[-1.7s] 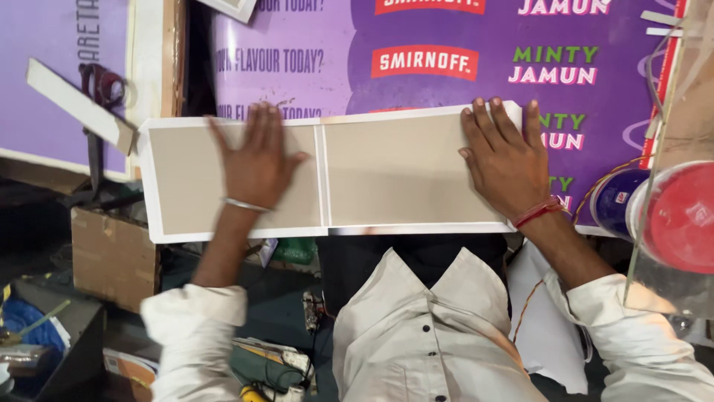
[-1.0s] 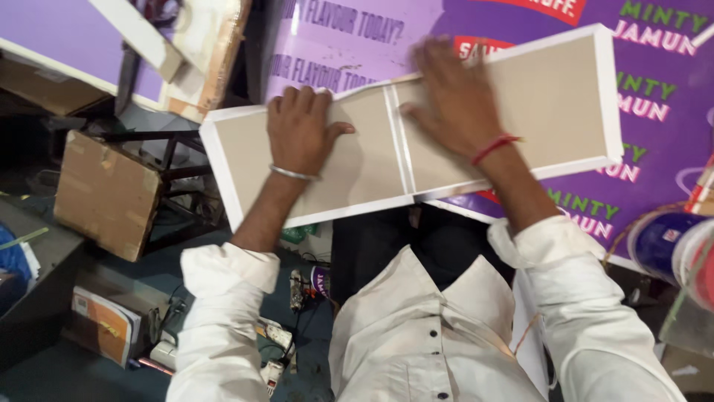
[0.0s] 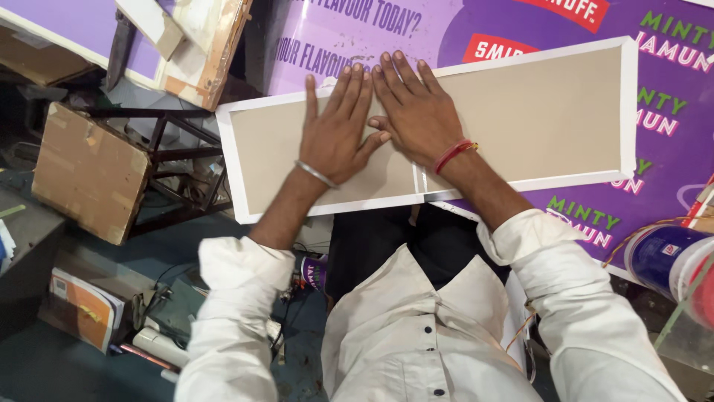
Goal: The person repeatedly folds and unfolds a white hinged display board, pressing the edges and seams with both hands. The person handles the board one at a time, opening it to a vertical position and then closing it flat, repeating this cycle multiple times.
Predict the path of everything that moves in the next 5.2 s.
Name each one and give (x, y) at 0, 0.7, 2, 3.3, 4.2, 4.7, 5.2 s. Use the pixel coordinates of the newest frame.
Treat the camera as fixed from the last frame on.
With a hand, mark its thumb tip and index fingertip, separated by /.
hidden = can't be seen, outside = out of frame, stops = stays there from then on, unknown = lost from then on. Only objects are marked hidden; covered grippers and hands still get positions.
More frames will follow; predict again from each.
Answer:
white-edged hinged grey board: (413, 140) (421, 133) (414, 136) (438, 254) (427, 260) stops
left hand: (387, 136)/(360, 78) (448, 118)/(421, 64) (298, 198)/(311, 201) (397, 156)/(383, 133) (410, 136)/(397, 71) (409, 137)/(397, 69) (405, 138)/(390, 69)
right hand: (370, 122)/(377, 70) (495, 89)/(544, 43) (480, 114)/(520, 53) (517, 354)/(484, 337) (506, 151)/(524, 128) (501, 126)/(536, 94) (496, 125)/(529, 88)

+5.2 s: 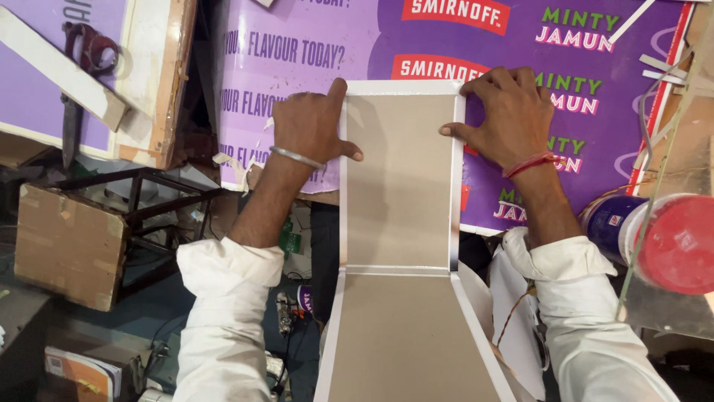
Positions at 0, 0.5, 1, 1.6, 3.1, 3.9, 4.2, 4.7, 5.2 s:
white-edged hinged grey board: (397, 270) (400, 269) (401, 272) (393, 282) (340, 229) (412, 124) (418, 194) (429, 287) (424, 287)
left hand: (361, 160)/(334, 98) (358, 155)/(341, 88) (363, 127)/(351, 97) (371, 142)/(349, 105) (185, 213)/(226, 182) (354, 185)/(361, 165) (352, 245)/(360, 232) (341, 293)/(338, 262) (378, 198)/(353, 124)
right hand: (444, 134)/(468, 95) (447, 133)/(471, 93) (438, 134)/(449, 79) (446, 141)/(444, 114) (533, 119)/(536, 115) (375, 325)/(369, 316) (453, 248)/(453, 243) (464, 209)/(463, 198) (475, 147)/(484, 134)

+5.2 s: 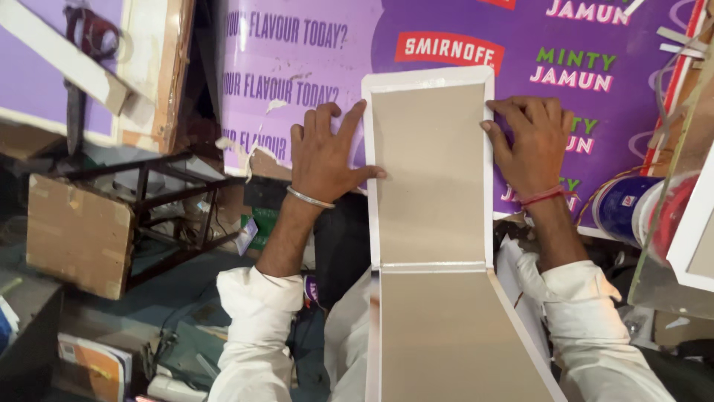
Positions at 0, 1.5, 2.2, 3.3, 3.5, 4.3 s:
white-edged hinged grey board: (432, 268) (434, 278) (422, 288) (433, 323) stops
left hand: (385, 179)/(360, 104) (383, 171)/(363, 105) (378, 149)/(355, 99) (416, 202)/(398, 169) (466, 196)/(446, 141) (387, 205)/(356, 165)
right hand: (483, 128)/(492, 113) (473, 134)/(496, 99) (462, 154)/(493, 92) (465, 194)/(466, 161) (465, 192)/(465, 158) (463, 195)/(484, 154)

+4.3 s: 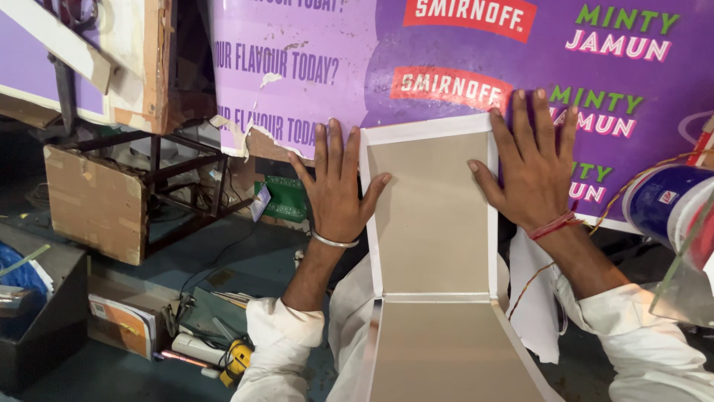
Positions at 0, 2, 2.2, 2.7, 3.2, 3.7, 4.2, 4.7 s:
white-edged hinged grey board: (435, 297) outside outside outside outside outside hidden hidden
white-edged hinged grey board: outside outside outside outside outside (474, 258) (335, 134) (345, 116)
left hand: (387, 173)/(352, 129) outside (370, 77)/(362, 16) (426, 117)/(415, 73) (488, 191)/(487, 149) (246, 166)/(230, 132) (201, 71)/(107, 9) (423, 81)/(424, 25)
right hand: (472, 160)/(498, 112) (528, 107)/(527, 91) (486, 161)/(488, 155) outside (503, 297)/(521, 285) (575, 118)/outside (489, 52)/outside (467, 70)/(468, 26)

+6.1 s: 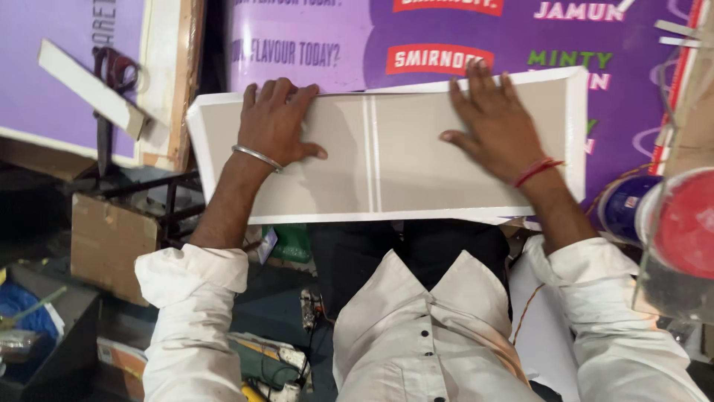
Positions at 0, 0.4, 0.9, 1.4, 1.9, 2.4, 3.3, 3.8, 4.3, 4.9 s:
white-edged hinged grey board: (371, 154) (383, 160) (379, 156) (381, 153) (381, 153) (377, 146) (370, 164) (287, 142) (333, 140) (367, 139)
left hand: (329, 158)/(320, 85) (332, 155)/(315, 100) (296, 155)/(242, 88) (347, 129)/(329, 85) (357, 119)/(308, 77) (424, 222)/(427, 210) (322, 225)/(303, 217) (140, 215)/(82, 206) unknown
right hand: (438, 138)/(451, 79) (365, 134)/(374, 73) (338, 148)/(343, 84) (343, 140)/(347, 88) (466, 110)/(491, 68) (468, 111)/(493, 62) (448, 124)/(473, 71) (441, 153)/(447, 119) (297, 309)/(276, 269) (483, 147)/(520, 81)

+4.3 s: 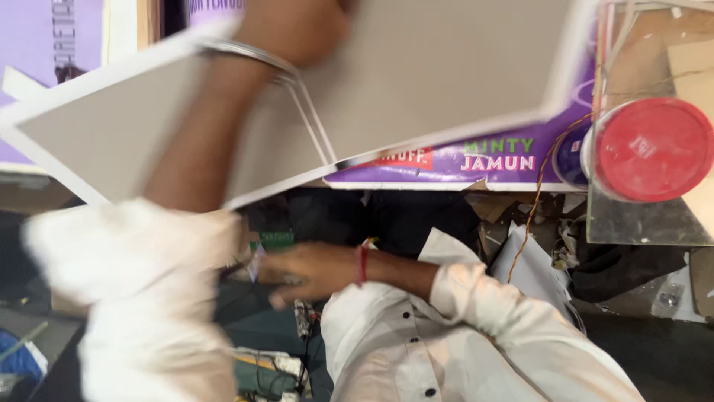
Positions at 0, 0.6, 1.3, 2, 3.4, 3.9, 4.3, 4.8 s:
white-edged hinged grey board: (290, 130) (327, 132) (334, 147) (331, 148) (334, 148) (338, 152) stops
right hand: (273, 294)/(248, 260) (430, 125)/(451, 62) (443, 139)/(455, 96) (430, 106)/(459, 57) (309, 137)/(298, 111) (312, 135)/(307, 100) (419, 90)/(434, 53) (417, 99)/(426, 58)

